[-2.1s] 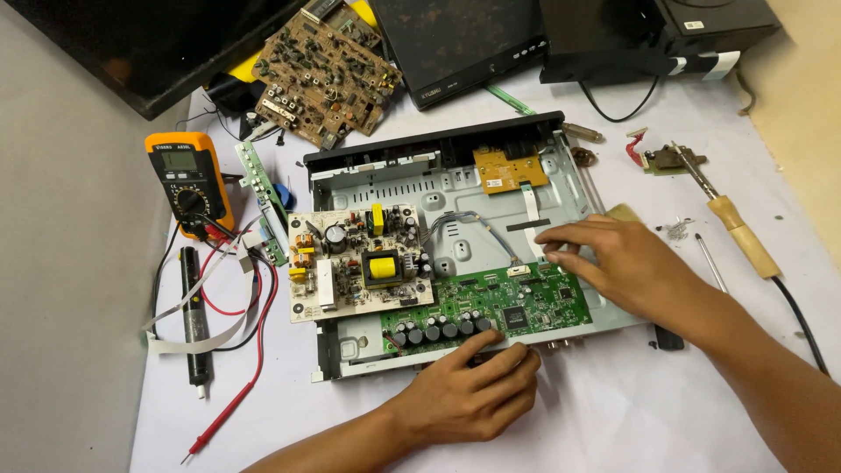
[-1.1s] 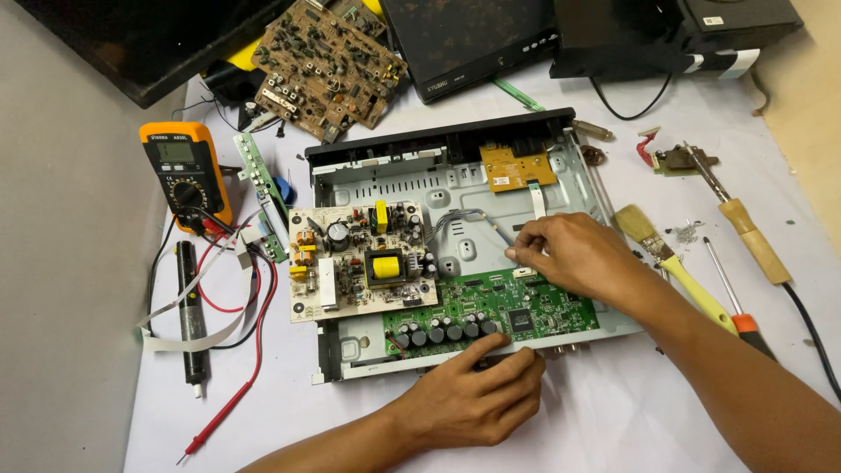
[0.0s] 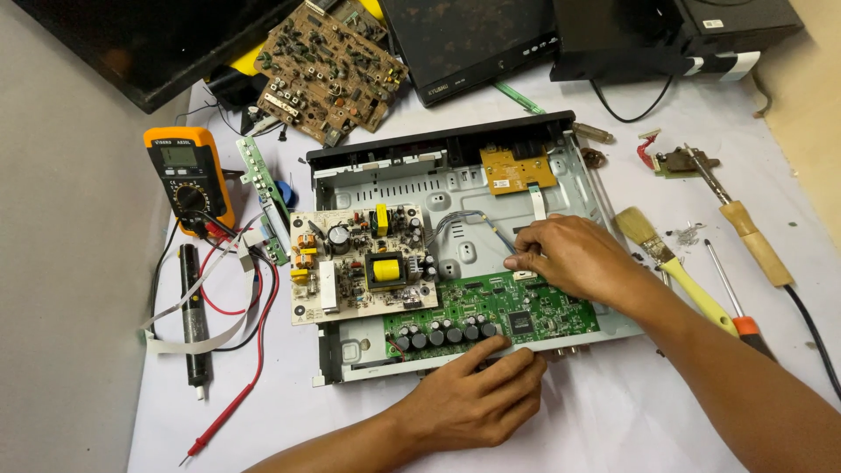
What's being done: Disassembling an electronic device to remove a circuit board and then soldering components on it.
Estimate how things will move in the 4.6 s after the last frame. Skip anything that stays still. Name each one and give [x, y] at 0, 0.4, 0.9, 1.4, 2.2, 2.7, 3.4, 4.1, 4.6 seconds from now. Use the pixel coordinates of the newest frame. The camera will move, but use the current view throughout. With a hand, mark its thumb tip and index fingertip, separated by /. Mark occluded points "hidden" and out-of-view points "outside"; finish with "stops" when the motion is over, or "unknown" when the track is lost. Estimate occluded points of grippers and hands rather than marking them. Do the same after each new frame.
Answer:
left hand: [536, 391]/[531, 390] [530, 390]/[522, 391] [536, 395]/[528, 389] [528, 393]/[522, 387] [522, 391]/[520, 388] [521, 393]/[515, 392] [528, 391]/[518, 388] [485, 305]/[496, 290] [542, 356]/[527, 322]
right hand: [506, 266]/[527, 264] [505, 261]/[532, 268] [506, 267]/[529, 264] [505, 263]/[532, 267] [508, 264]/[525, 260] [509, 264]/[528, 262] [505, 265]/[520, 265] [507, 260]/[513, 256] [499, 256]/[512, 256]

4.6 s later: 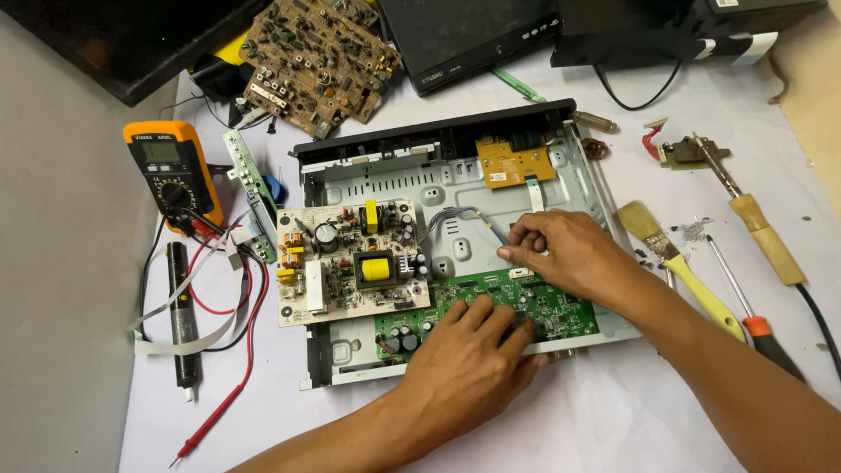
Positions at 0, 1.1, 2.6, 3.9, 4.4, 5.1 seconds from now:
left hand: [543, 359]/[527, 323] [534, 353]/[527, 305] [528, 352]/[525, 303] [533, 351]/[526, 305] [535, 353]/[525, 303] [529, 347]/[522, 305]
right hand: [500, 254]/[513, 253] [521, 237]/[512, 233] [535, 268]/[526, 259] [532, 272]/[549, 278] [537, 253]/[539, 268] [544, 256]/[530, 264]

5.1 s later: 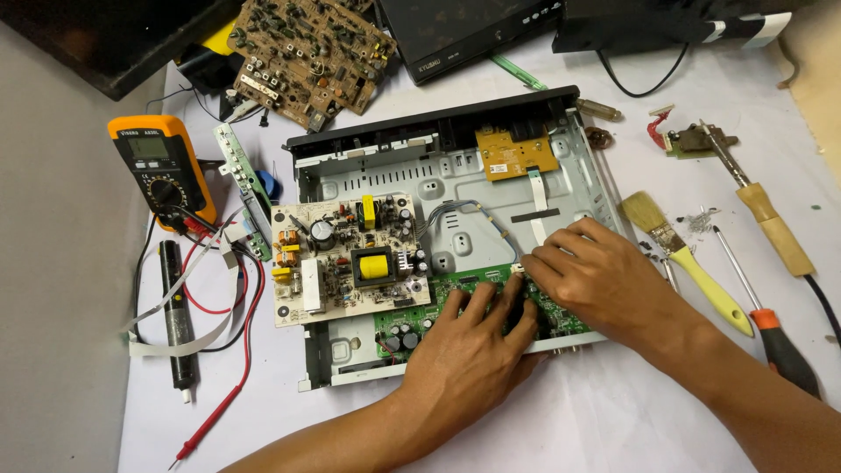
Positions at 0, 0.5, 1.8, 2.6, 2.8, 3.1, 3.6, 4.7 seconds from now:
right hand: [547, 251]/[534, 260] [549, 253]/[528, 261] [428, 239]/[417, 219] [502, 261]/[521, 256] [501, 261]/[524, 260] [505, 255]/[529, 257] [528, 242]/[528, 262] [509, 245]/[524, 256]

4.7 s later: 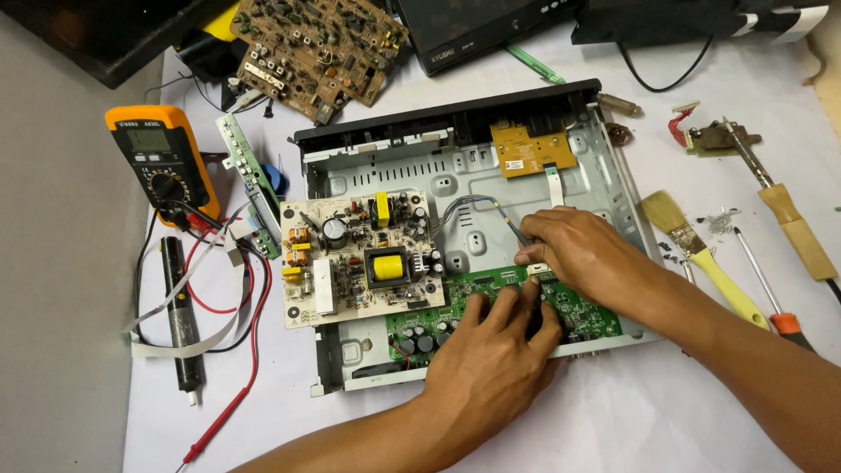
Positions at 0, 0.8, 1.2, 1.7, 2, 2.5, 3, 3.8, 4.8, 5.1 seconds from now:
left hand: [552, 350]/[546, 308] [547, 348]/[546, 304] [551, 346]/[547, 305] [559, 343]/[552, 298] [550, 335]/[551, 295] [551, 331]/[552, 288] [550, 332]/[555, 290] [550, 333]/[553, 292] [560, 331]/[555, 292] [552, 341]/[535, 268]
right hand: [530, 246]/[546, 258] [535, 246]/[539, 250] [526, 252]/[547, 253] [567, 259]/[557, 247] [561, 260]/[556, 249] [558, 261]/[557, 247] [557, 261]/[560, 249] [566, 253]/[554, 245] [579, 252]/[570, 232] [574, 249]/[566, 225]

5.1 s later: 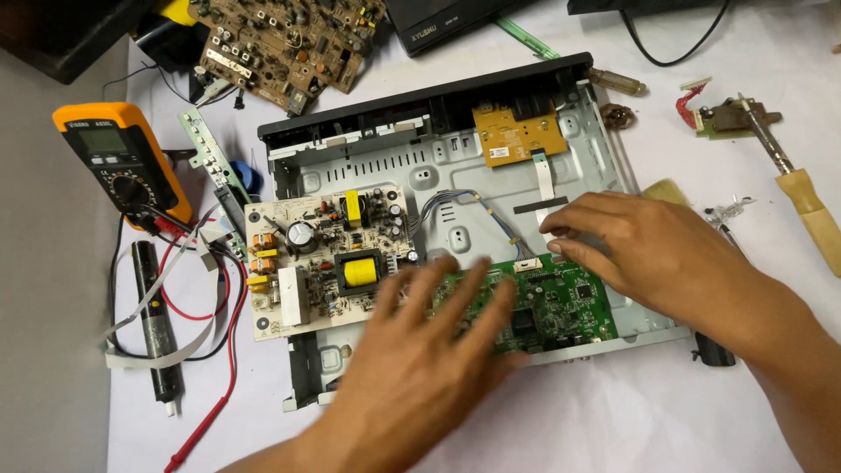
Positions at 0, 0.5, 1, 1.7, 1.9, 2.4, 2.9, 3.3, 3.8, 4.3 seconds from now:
grey-blue wire harness: [477, 197] [412, 226] [426, 215] [443, 212] [441, 206] [433, 207] [480, 195] [480, 195] [508, 235] [537, 244]
left hand: [526, 363]/[508, 280] [356, 340]/[347, 196] [351, 330]/[347, 197] [353, 326]/[362, 196] [342, 317]/[354, 187] [356, 313]/[352, 182] [365, 323]/[376, 188] [366, 329]/[378, 186] [473, 271]/[502, 219] [512, 249]/[541, 236]
right hand: [558, 253]/[551, 224] [416, 251]/[398, 211] [400, 243]/[414, 235] [414, 254]/[423, 244] [406, 243]/[419, 238] [411, 233]/[415, 225] [538, 232]/[534, 194] [546, 250]/[533, 234] [688, 250]/[688, 225] [774, 263]/[785, 271]

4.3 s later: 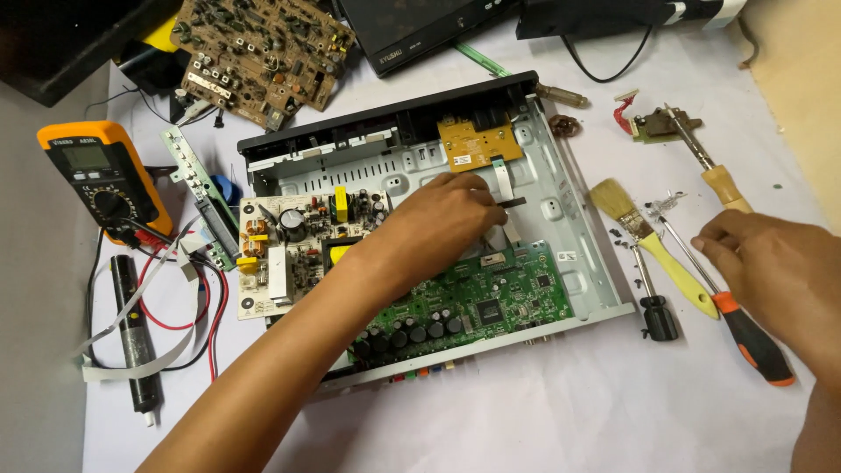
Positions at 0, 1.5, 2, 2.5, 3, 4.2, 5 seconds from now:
grey-blue wire harness: [499, 234] [413, 202] [419, 199] hidden hidden [486, 259] [486, 259]
slim metal hand tool: [561, 95] [561, 95] [561, 95] [554, 92] [548, 74] [682, 144] [576, 189]
left hand: [476, 238]/[501, 225] [490, 233]/[477, 242] [480, 238]/[487, 237] [467, 234]/[476, 249] [469, 245]/[471, 252] [509, 228]/[525, 204] [527, 235]/[516, 165]
right hand: [700, 241]/[711, 248] [691, 234]/[698, 226] [679, 236]/[687, 224] [546, 112]/[546, 86] [547, 94]/[552, 81] [688, 165]/[662, 156] [525, 222]/[528, 205]

